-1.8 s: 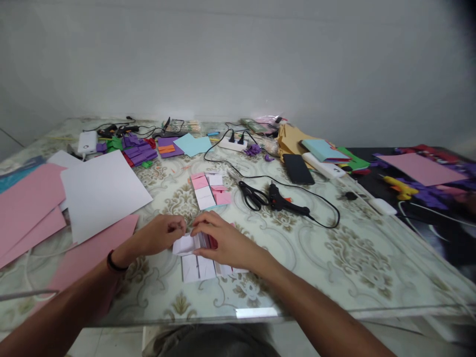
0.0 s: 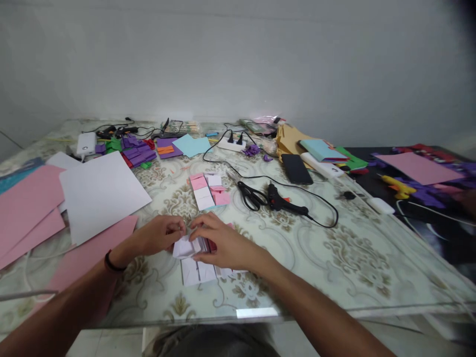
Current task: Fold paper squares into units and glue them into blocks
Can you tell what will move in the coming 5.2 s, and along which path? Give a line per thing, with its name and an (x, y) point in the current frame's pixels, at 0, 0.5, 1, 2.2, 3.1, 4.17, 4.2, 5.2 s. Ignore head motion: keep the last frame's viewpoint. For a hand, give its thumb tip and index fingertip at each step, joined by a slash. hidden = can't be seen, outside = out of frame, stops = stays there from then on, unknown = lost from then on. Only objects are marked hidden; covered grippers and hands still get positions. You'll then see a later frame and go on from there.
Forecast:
pink and white folded paper block: (207, 254) (206, 253) (203, 246) (205, 244) (204, 256) (203, 257) (203, 257) (199, 239)
left hand: (186, 236)/(182, 239) (187, 245)/(186, 239) (184, 240)/(191, 229) (180, 227)/(188, 213) (183, 227)/(178, 236) (188, 248)/(198, 224) (188, 248)/(197, 225) (186, 229)/(191, 210)
right hand: (194, 260)/(190, 245) (198, 251)/(195, 252) (195, 243)/(194, 235) (197, 235)/(193, 223) (197, 233)/(194, 230) (200, 226)/(195, 221) (202, 223)/(197, 218) (202, 220)/(198, 217)

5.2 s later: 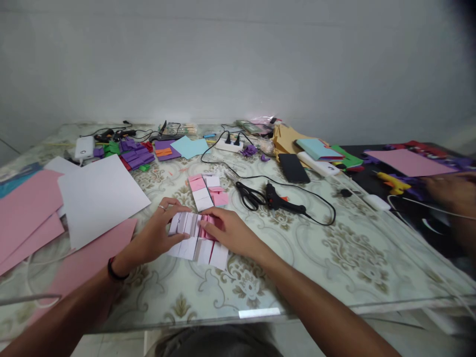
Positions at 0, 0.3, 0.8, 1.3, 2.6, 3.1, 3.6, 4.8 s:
pink and white folded paper block: (198, 241) (199, 243) (195, 252) (190, 259) (190, 264) (188, 265) (188, 263) (189, 249)
left hand: (185, 231)/(190, 212) (191, 235)/(195, 218) (191, 235)/(186, 236) (190, 241)/(181, 249) (189, 244)/(187, 252) (190, 239)/(182, 251) (191, 239)/(190, 238) (187, 238)/(189, 239)
right hand: (200, 222)/(197, 218) (197, 227)/(197, 219) (196, 237)/(191, 228) (192, 243)/(191, 232) (190, 253)/(195, 247) (189, 245)/(195, 249) (194, 240)/(195, 245) (195, 243)/(197, 236)

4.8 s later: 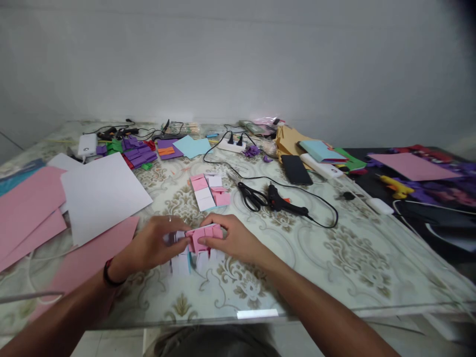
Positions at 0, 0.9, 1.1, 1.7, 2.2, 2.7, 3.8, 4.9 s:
pink and white folded paper block: (192, 248) (194, 235) (194, 234) (194, 236) (194, 237) (194, 237) (191, 230) (192, 247)
left hand: (190, 237)/(192, 238) (188, 237)/(189, 236) (184, 235)/(190, 236) (189, 233)/(193, 230) (189, 233)/(192, 233) (189, 232)/(192, 234) (185, 221)/(184, 228) (192, 229)/(186, 234)
right hand: (198, 242)/(200, 235) (197, 240)/(200, 229) (195, 246)/(200, 228) (196, 243)/(200, 222) (202, 240)/(199, 219) (202, 242)/(194, 234) (207, 219)/(204, 219) (204, 220)/(203, 220)

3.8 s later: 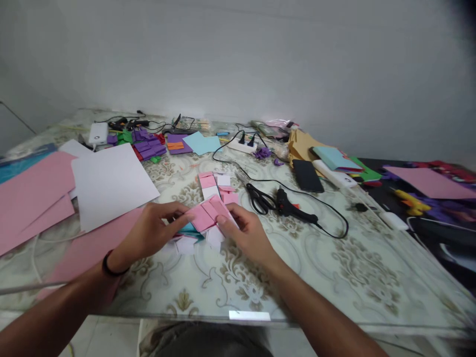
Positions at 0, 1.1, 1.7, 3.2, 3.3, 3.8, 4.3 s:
pink and white folded paper block: (199, 226) (198, 243) (197, 251) (198, 226) (197, 226) (196, 227) (195, 223)
left hand: (194, 217)/(192, 223) (199, 225)/(192, 230) (204, 243)/(205, 233) (194, 217)/(193, 192) (194, 218)/(194, 194) (193, 218)/(192, 193) (192, 213)/(189, 189)
right hand: (216, 217)/(212, 216) (213, 217)/(211, 217) (210, 219)/(227, 232) (207, 228)/(215, 192) (209, 226)/(214, 196) (216, 219)/(216, 219) (222, 219)/(223, 217)

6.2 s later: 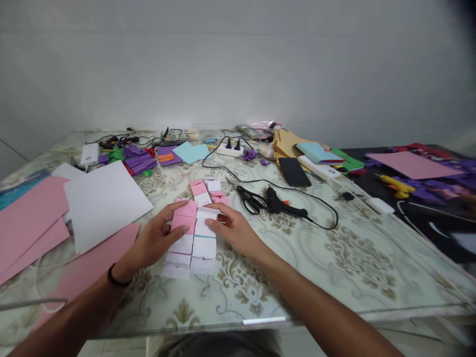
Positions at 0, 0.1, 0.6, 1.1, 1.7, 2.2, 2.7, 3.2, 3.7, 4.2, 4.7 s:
pink and white folded paper block: (193, 239) (191, 240) (188, 246) (186, 237) (168, 211) stops
pink paper sheet: (91, 271) (91, 271) (91, 271) (91, 271) (96, 279) (111, 270) (115, 282) (98, 308) (186, 226) (195, 216) (199, 226)
left hand: (187, 225)/(187, 202) (187, 226)/(187, 203) (187, 228)/(189, 206) (139, 189)/(143, 178) (98, 262)/(84, 248) (100, 261)/(86, 241) (97, 272)/(89, 254) (75, 305)/(80, 275) (164, 216)/(168, 193) (177, 214)/(183, 208) (190, 222)/(189, 225)
right hand: (205, 220)/(202, 209) (204, 223)/(200, 211) (204, 225)/(199, 220) (206, 220)/(204, 216) (203, 228)/(195, 218) (204, 229)/(195, 227) (204, 229)/(195, 231) (202, 234)/(190, 224) (200, 247)/(187, 228) (215, 224)/(216, 230) (211, 214)/(225, 222)

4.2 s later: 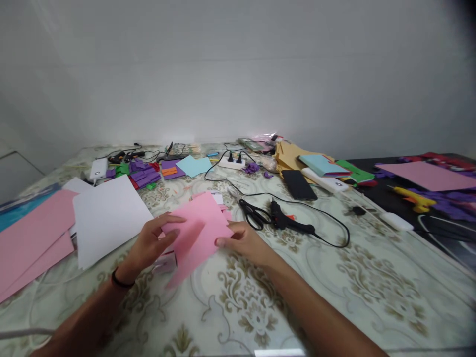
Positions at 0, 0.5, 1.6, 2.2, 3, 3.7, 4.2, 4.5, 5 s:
pink paper sheet: (195, 233) (197, 244) (200, 267) (204, 274) (207, 288) (204, 283) (203, 278) (203, 280) (204, 259)
left hand: (178, 229)/(184, 223) (190, 239)/(190, 241) (192, 242)/(193, 223) (193, 242)/(196, 228) (198, 253)/(203, 238) (198, 251)/(202, 234) (196, 247)/(199, 241) (196, 246)/(199, 240) (189, 238)/(190, 232)
right hand: (215, 242)/(216, 248) (211, 230)/(226, 239) (205, 244)/(210, 245) (205, 242)/(215, 248) (205, 246)/(218, 251) (204, 248)/(213, 251) (204, 247)/(211, 248) (205, 243)/(209, 231) (208, 235)/(208, 235)

